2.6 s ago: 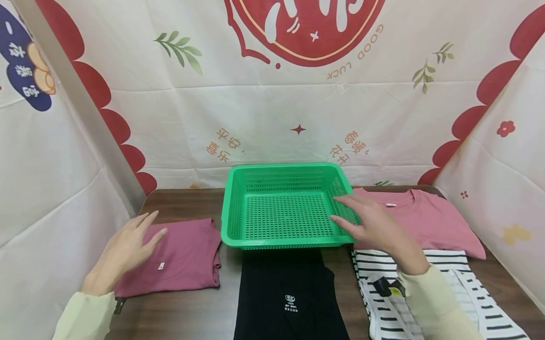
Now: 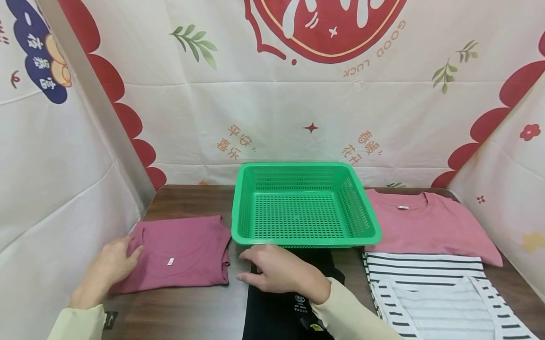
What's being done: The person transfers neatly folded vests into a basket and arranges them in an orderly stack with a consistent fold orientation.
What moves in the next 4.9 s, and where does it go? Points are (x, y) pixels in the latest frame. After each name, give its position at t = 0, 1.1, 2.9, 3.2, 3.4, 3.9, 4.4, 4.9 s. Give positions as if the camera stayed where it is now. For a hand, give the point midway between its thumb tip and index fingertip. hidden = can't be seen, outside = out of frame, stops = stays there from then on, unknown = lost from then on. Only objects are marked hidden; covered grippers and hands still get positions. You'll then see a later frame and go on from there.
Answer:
left hand: (146, 240) (140, 252) (144, 258) unknown
right hand: (248, 269) (230, 260) (225, 244) (229, 242) (226, 248) (220, 249) stops

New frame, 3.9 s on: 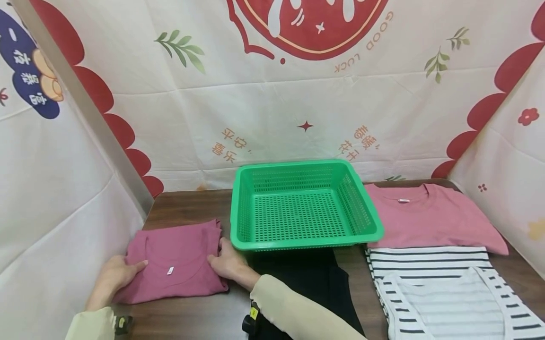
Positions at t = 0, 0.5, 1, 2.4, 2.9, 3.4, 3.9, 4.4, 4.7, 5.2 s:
folded mauve vest: (173, 263) (173, 262) (173, 264) (173, 265) (173, 261) (176, 256) (183, 248) (192, 241) (200, 235) (218, 228)
right hand: (220, 254) (220, 255) (217, 253) (209, 254) (208, 249) (214, 241) (225, 233) (236, 223) (247, 216) (267, 209)

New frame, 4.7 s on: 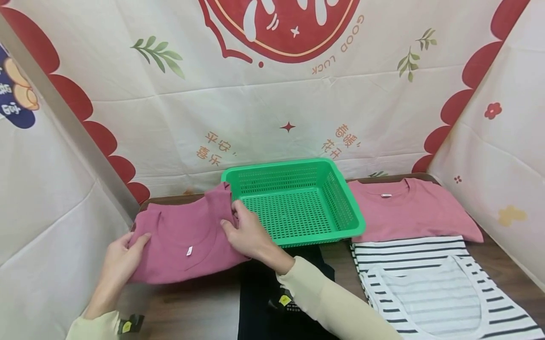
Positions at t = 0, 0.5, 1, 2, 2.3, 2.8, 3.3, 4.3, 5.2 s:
folded mauve vest: (186, 240) (204, 232) (216, 226) (241, 216) (246, 215) (256, 210) (264, 208) (277, 200) (283, 199)
left hand: (157, 237) (174, 225) (183, 219) (207, 211) (212, 209) (223, 203) (232, 201) (244, 194) (249, 197)
right hand: (232, 219) (252, 210) (265, 204) (293, 196) (298, 195) (307, 193) (314, 191) (327, 184) (331, 186)

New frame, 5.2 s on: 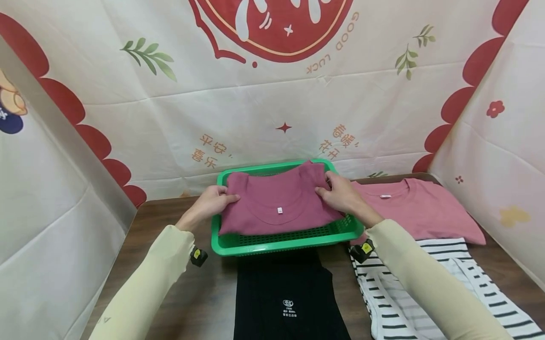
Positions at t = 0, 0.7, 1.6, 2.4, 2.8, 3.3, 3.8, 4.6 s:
folded mauve vest: (279, 202) (280, 202) (281, 209) (282, 208) (282, 211) (282, 214) stops
left hand: (244, 200) (248, 200) (251, 205) (250, 207) (248, 208) (249, 212) stops
right hand: (328, 188) (328, 191) (329, 197) (330, 197) (329, 199) (328, 202) stops

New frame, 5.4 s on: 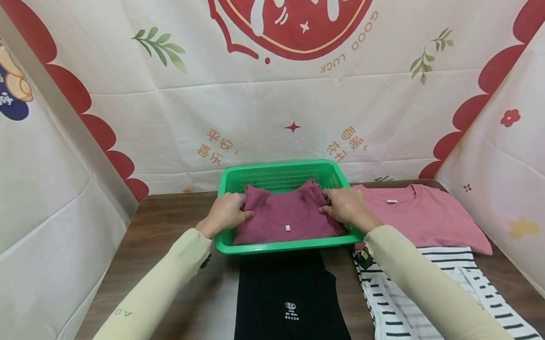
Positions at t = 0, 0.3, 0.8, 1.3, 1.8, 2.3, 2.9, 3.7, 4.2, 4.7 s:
left hand: (256, 213) (256, 213) (256, 214) (257, 206) (257, 208) (248, 223) (241, 257) (245, 282) (250, 286) (254, 291)
right hand: (330, 206) (329, 204) (332, 206) (333, 206) (331, 205) (335, 209) (348, 234) (343, 280) (336, 279) (331, 279)

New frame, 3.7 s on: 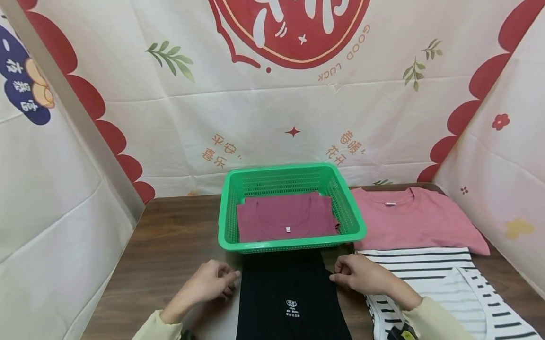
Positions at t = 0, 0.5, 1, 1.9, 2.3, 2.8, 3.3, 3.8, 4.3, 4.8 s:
left hand: (247, 279) (251, 282) (256, 287) (262, 285) (267, 284) (271, 277) stops
right hand: (342, 278) (335, 277) (330, 277) (325, 277) (325, 279) (317, 279) (312, 274) (318, 271) (321, 270) (327, 265)

